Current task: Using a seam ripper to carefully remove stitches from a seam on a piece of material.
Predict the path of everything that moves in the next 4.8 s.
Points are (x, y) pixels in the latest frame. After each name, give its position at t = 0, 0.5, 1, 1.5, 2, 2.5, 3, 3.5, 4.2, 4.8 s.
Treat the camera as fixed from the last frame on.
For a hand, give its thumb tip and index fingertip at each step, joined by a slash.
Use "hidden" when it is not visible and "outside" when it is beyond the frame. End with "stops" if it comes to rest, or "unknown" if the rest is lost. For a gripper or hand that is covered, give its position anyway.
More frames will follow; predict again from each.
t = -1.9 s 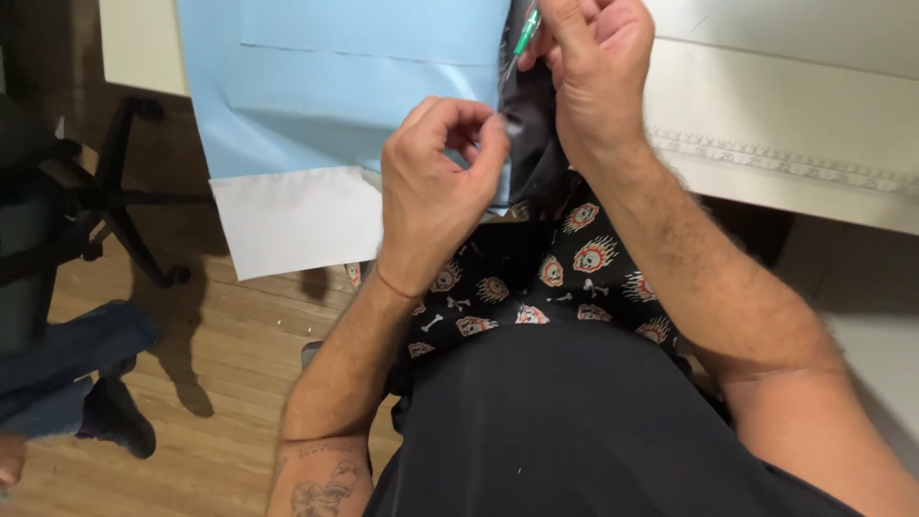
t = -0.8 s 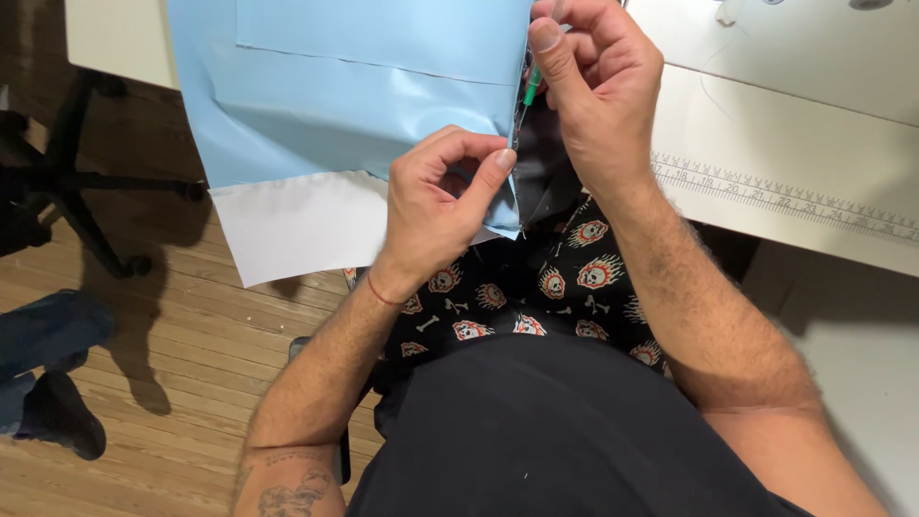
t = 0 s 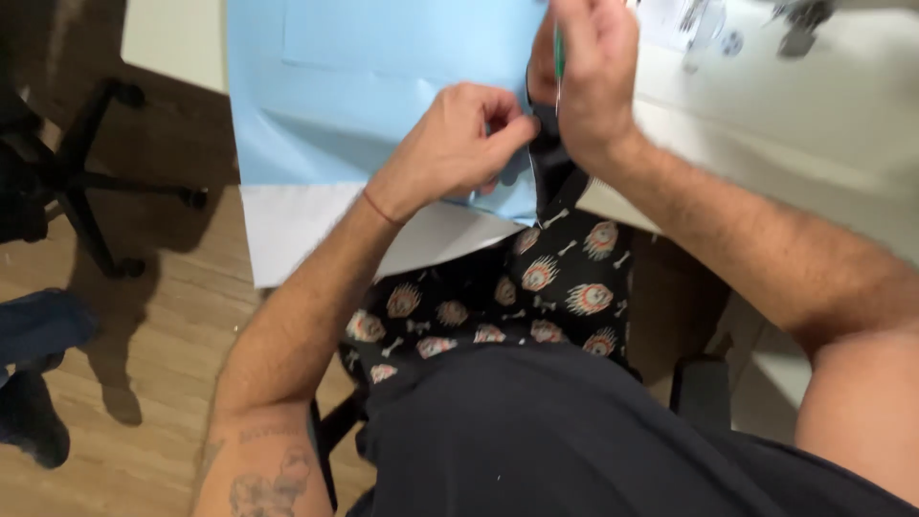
light blue, black and white fabric piece: (395, 93) (410, 88) (400, 90) (399, 96) (401, 98) (426, 49) (437, 42) (436, 45) (427, 69) (449, 69)
green seam ripper: (559, 57) (545, 93) (537, 99) (537, 111) (538, 113) (548, 96) (552, 99) (555, 97) (543, 119) (553, 117)
left hand: (523, 132)/(509, 154) (535, 127)/(525, 151) (524, 120)/(515, 145) (525, 121)/(513, 146) (530, 123)/(513, 148) (540, 136)/(514, 162) (545, 147)/(528, 169) (543, 148)/(532, 165) (540, 149)/(531, 165) (552, 147)/(538, 168)
right hand: outside/(561, 66) (537, 35)/(546, 41) (526, 46)/(528, 25) (525, 55)/(540, 45) (524, 55)/(528, 49) (547, 29)/(548, 16) (545, 32)/(547, 21) (546, 32)/(551, 22) (526, 57)/(534, 39) (537, 50)/(540, 44)

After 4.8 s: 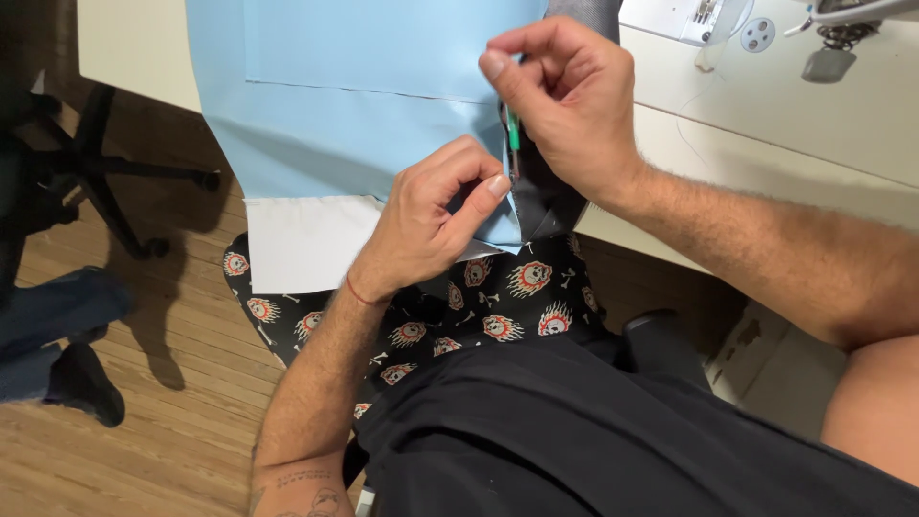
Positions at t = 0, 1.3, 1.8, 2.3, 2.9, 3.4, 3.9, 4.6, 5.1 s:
light blue, black and white fabric piece: (385, 93) (418, 58) (412, 63) (412, 68) (414, 66) (409, 80) (409, 76) (402, 82) (397, 91)
green seam ripper: (514, 134) (523, 127) (517, 129) (517, 136) (535, 105) (547, 133) (544, 131) (538, 138) (528, 144)
left hand: (503, 179)/(494, 197) (518, 169)/(504, 191) (515, 171)/(506, 189) (519, 173)/(506, 189) (533, 188)/(504, 204) (527, 182)/(525, 193) (533, 185)/(522, 201) stops
right hand: (490, 59)/(495, 51) (500, 56)/(509, 37) (494, 56)/(501, 46) (499, 62)/(501, 61) (539, 18)/(546, 7) (549, 49)/(551, 38) (530, 54)/(552, 36) (521, 66)/(538, 41) (491, 76)/(500, 59)

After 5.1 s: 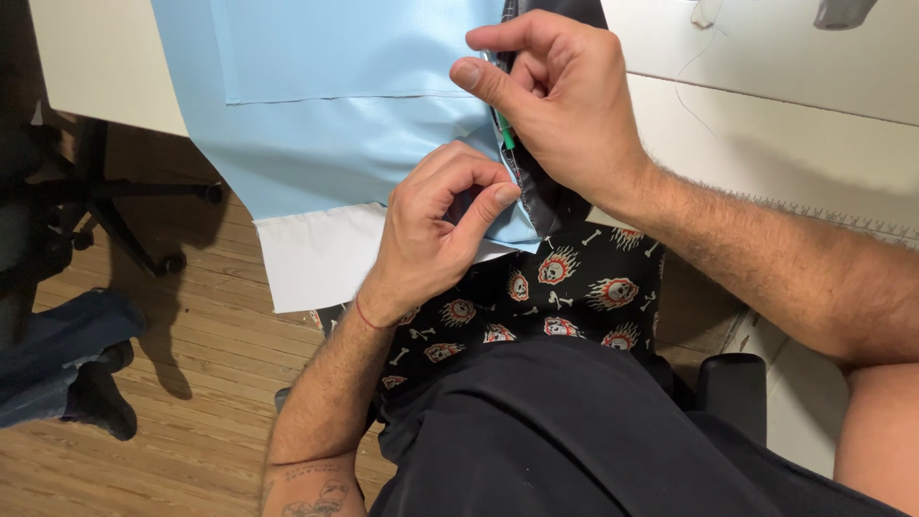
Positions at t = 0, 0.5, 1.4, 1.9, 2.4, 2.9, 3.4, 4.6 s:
light blue, black and white fabric piece: (362, 93) (360, 96) (364, 73) (376, 78) (381, 76) (374, 78) (387, 68) (383, 55)
green seam ripper: (507, 134) (509, 133) (503, 134) (503, 140) (506, 143) (513, 154) (557, 112) (529, 103)
left hand: (514, 184)/(505, 200) (512, 182)/(503, 198) (521, 186)/(509, 200) (526, 192)/(510, 204) (530, 196)/(513, 204) (530, 192)/(517, 203) (531, 165)/(525, 183) (525, 138)/(520, 160)
right hand: (459, 67)/(469, 46) (471, 57)/(475, 48) (464, 64)/(465, 77) (467, 75)/(467, 81) (470, 77)/(473, 88) (474, 85)/(474, 95) (514, 26)/(513, 26) (484, 29)/(486, 13)

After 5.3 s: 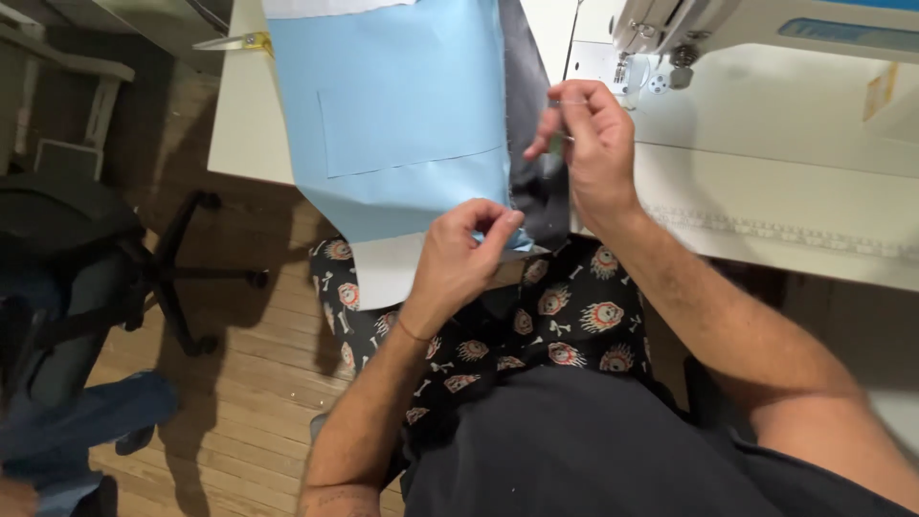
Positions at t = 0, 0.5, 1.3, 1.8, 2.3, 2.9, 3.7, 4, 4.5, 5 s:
light blue, black and white fabric piece: (419, 126) (234, 308) outside outside outside outside outside outside outside outside
green seam ripper: (554, 144) hidden hidden hidden hidden outside outside outside (420, 461) (427, 489)
left hand: (516, 215)/(516, 230) (376, 391)/(387, 394) outside outside (413, 511)/(410, 498) outside outside outside (398, 516)/outside (388, 510)/(399, 513)
right hand: (566, 93)/(551, 99) (401, 351)/(456, 322) outside outside (411, 471)/(439, 449) (405, 472)/(396, 497) outside outside (417, 482)/(398, 471) (403, 511)/(392, 502)

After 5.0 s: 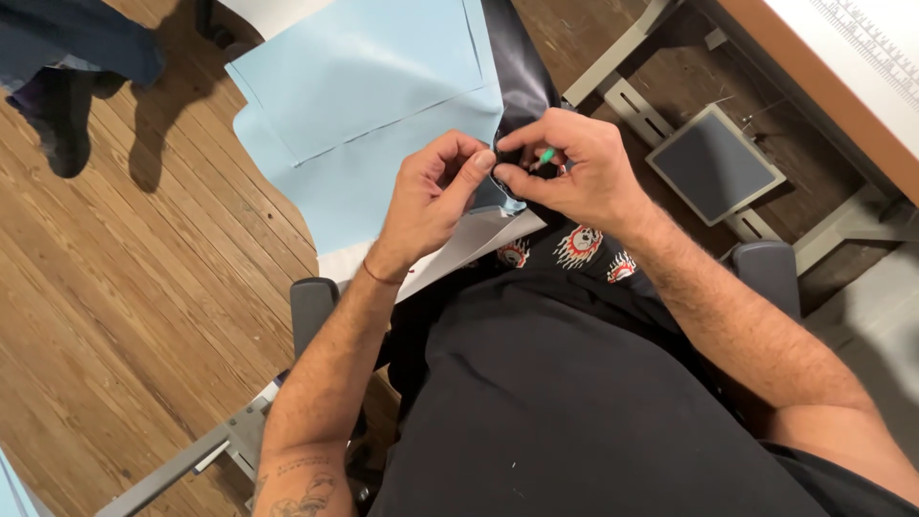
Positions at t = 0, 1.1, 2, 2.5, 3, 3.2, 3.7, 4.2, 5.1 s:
light blue, black and white fabric piece: (388, 115) (389, 101) (389, 103) (384, 111) (376, 101) (374, 96) (341, 127) (321, 136) (332, 202)
green seam ripper: (547, 155) (567, 133) (544, 156) (632, 68) (568, 77) (561, 77) (521, 132) (534, 111) (544, 111)
left hand: (489, 152)/(491, 170) (488, 156)/(491, 170) (485, 141)/(497, 151) (485, 144)/(480, 171) (451, 92)/(461, 111) (438, 95)/(452, 116) (402, 42)/(408, 79) (441, 142)/(425, 94) (444, 119)/(465, 111)
right hand: (497, 169)/(500, 145) (518, 134)/(518, 120) (500, 145)/(508, 134) (597, 52)/(581, 88) (520, 96)/(547, 90) (514, 99)/(520, 102) (490, 162)/(494, 113) (509, 133)/(516, 111) (507, 144)/(502, 114)

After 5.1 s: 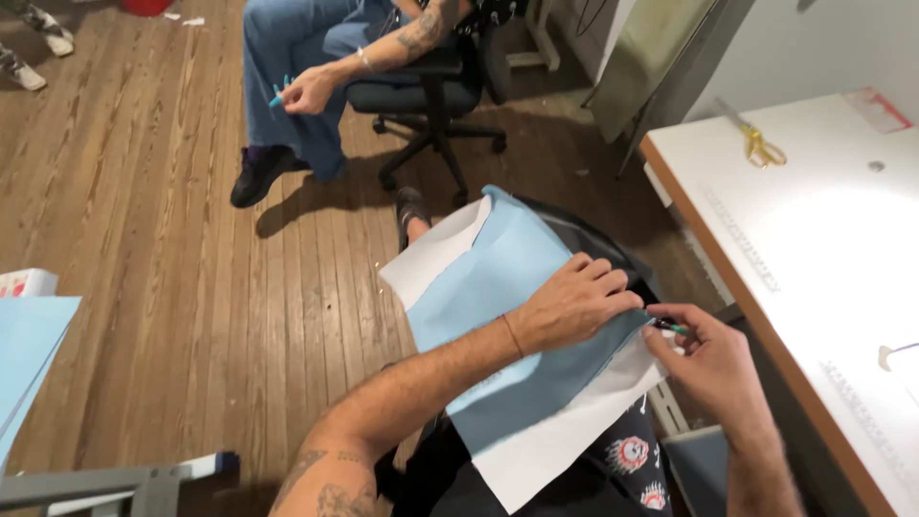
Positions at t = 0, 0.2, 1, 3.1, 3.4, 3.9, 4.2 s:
light blue, black and white fabric piece: (510, 309) (510, 294) (530, 349) (774, 268) (642, 282) (577, 255) (574, 245)
green seam ripper: (678, 329) (668, 330) (799, 444) hidden (697, 162) (624, 221) (634, 238)
left hand: (620, 301)/(633, 304) (617, 292)/(617, 295) (602, 346)/(612, 346) (666, 66)/(687, 81) (594, 203)/(603, 210) (560, 228)/(565, 238) (566, 234)/(565, 240)
right hand: (646, 335)/(647, 318) (644, 325)/(644, 307) (699, 382)/(711, 382) unknown

